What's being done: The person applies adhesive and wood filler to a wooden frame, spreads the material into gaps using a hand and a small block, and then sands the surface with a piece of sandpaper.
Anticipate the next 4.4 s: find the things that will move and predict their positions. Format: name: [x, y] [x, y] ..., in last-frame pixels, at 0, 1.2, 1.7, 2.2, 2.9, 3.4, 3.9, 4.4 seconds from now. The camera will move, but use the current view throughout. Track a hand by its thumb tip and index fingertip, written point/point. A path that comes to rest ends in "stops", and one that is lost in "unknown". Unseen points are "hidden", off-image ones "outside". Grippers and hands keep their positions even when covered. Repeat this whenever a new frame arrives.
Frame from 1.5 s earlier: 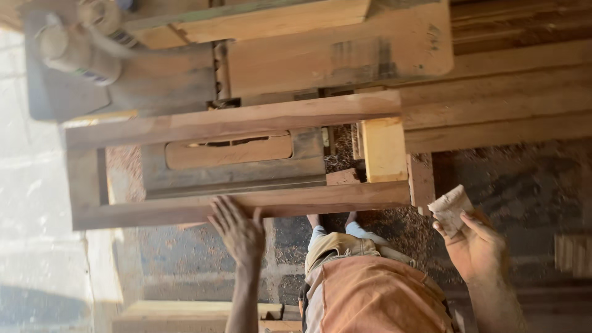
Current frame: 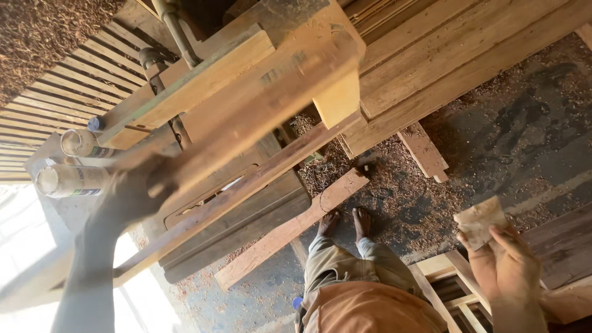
long rectangular wooden frame: [199, 166] [228, 188] [223, 185] stops
small flat filler scraper card: [481, 222] [376, 187] [352, 136] [359, 137] [359, 134] [355, 138] [368, 138] [317, 87]
left hand: [176, 192]/[169, 165] [218, 154]/[210, 130] [228, 147]/[204, 124] stops
right hand: [497, 226]/[493, 222] [385, 190]/[380, 184] [356, 147]/[353, 136] [371, 140]/[367, 132] [373, 128]/[368, 118] [361, 148]/[359, 142] [374, 136]/[372, 131] [329, 89]/[318, 82]

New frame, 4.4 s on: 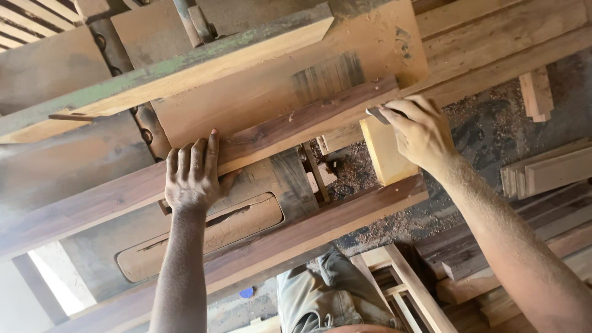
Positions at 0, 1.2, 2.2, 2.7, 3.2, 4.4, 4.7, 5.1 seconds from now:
small flat filler scraper card: [379, 115] [398, 112] [380, 119] [378, 95] [390, 110] [375, 87] [384, 106] [391, 71]
right hand: [394, 121]/[384, 110] [417, 121]/[413, 124] [407, 136]/[399, 131] [387, 97]/[385, 97] [400, 112]/[396, 100] [384, 99]/[378, 89] [401, 104]/[397, 104] [398, 76]/[400, 72]

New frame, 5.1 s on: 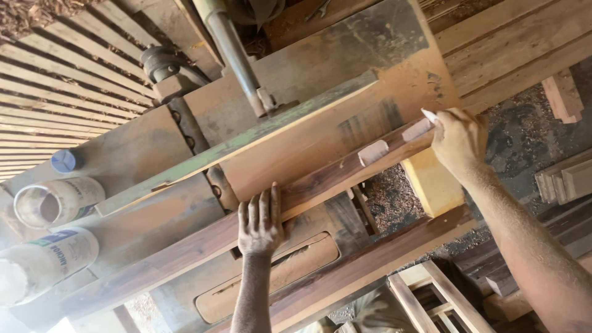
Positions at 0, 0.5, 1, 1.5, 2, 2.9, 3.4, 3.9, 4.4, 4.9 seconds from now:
small flat filler scraper card: [430, 117] [410, 133] [330, 164] [343, 249] [322, 248] [288, 207] [315, 197] [351, 183] [336, 173] [285, 194]
left hand: [299, 211]/[272, 183] [294, 210]/[270, 183] [291, 216]/[268, 185] [202, 283]/[168, 259] [222, 279]/[182, 257] [174, 294]/[122, 293] [179, 293]/[124, 292] [175, 305]/[122, 291] [110, 328]/[88, 316] [105, 328]/[109, 310]
right hand: [438, 121]/[438, 117] [417, 138]/[416, 141] [337, 167]/[337, 169] [353, 247]/[347, 235] [333, 251]/[325, 239] [298, 224]/[291, 215] [325, 207]/[318, 201] [357, 189]/[356, 192] [341, 178]/[345, 176] [293, 199]/[291, 198]

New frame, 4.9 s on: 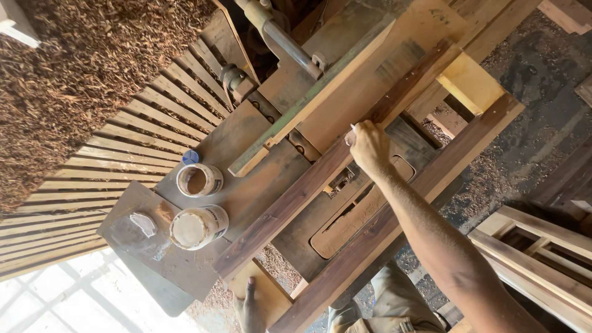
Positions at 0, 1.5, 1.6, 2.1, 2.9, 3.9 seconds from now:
small flat filler scraper card: [353, 130] [277, 246] [265, 241] [239, 284] [269, 229] [243, 289]
left hand: [250, 280]/[245, 272] [252, 293]/[250, 285] [251, 293]/[249, 284] [266, 318]/[259, 301] [266, 315]/[264, 301] outside
right hand: [361, 132]/[359, 132] [284, 247]/[276, 243] [271, 249]/[264, 244] [246, 290]/[237, 285] [271, 231]/[269, 227] [253, 295]/[237, 287]

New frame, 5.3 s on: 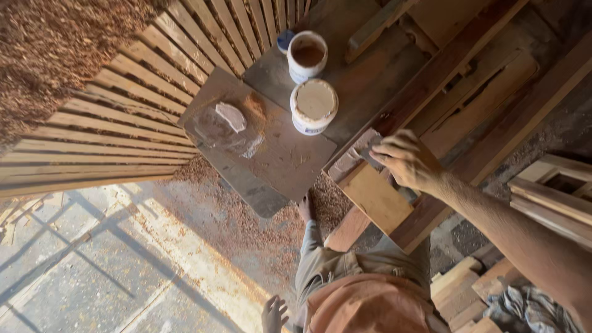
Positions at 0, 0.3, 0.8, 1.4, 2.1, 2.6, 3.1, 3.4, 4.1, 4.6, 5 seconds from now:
small flat filler scraper card: [372, 150] [390, 109] [354, 147] [365, 190] [363, 170] [368, 146] [332, 203] [415, 227] [409, 216] [414, 227] [396, 221]
left hand: [276, 289]/[275, 288] [277, 282]/[276, 279] [266, 277]/[267, 276] [257, 270]/[258, 268] [265, 285]/[266, 283] [260, 278]/[260, 277] [258, 275]/[259, 273] [248, 269]/[249, 266] [294, 307]/[292, 303] [287, 301]/[285, 297] [280, 299]/[279, 294]
right hand: [386, 161]/[377, 156] [401, 117]/[400, 118] [360, 154]/[360, 148] [375, 198]/[371, 191] [375, 183]/[367, 179] [377, 156]/[375, 149] [344, 208]/[344, 205] [428, 238]/[421, 226] [419, 232]/[412, 225] [424, 241]/[421, 232] [401, 233]/[400, 222]

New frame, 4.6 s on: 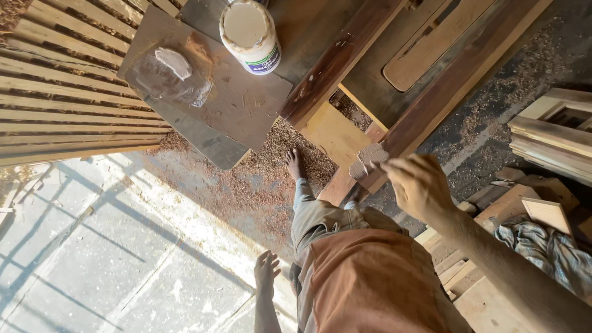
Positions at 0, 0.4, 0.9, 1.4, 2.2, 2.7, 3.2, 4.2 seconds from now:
small flat filler scraper card: [379, 166] [360, 161] [391, 158] [359, 190] [401, 143] [367, 163] [390, 176] [356, 203]
left hand: [269, 252]/[269, 249] [264, 251]/[264, 247] [260, 246]/[260, 242] [273, 199]/[276, 195] [331, 173]/[357, 158] [259, 192]/[258, 176] [255, 222]/[248, 209] [268, 261]/[261, 254]
right hand: [389, 179]/[386, 170] [366, 173]/[365, 161] [401, 161]/[402, 155] [372, 195]/[370, 189] [406, 150]/[404, 145] [377, 171]/[374, 163] [403, 183]/[396, 173] [364, 207]/[364, 205]

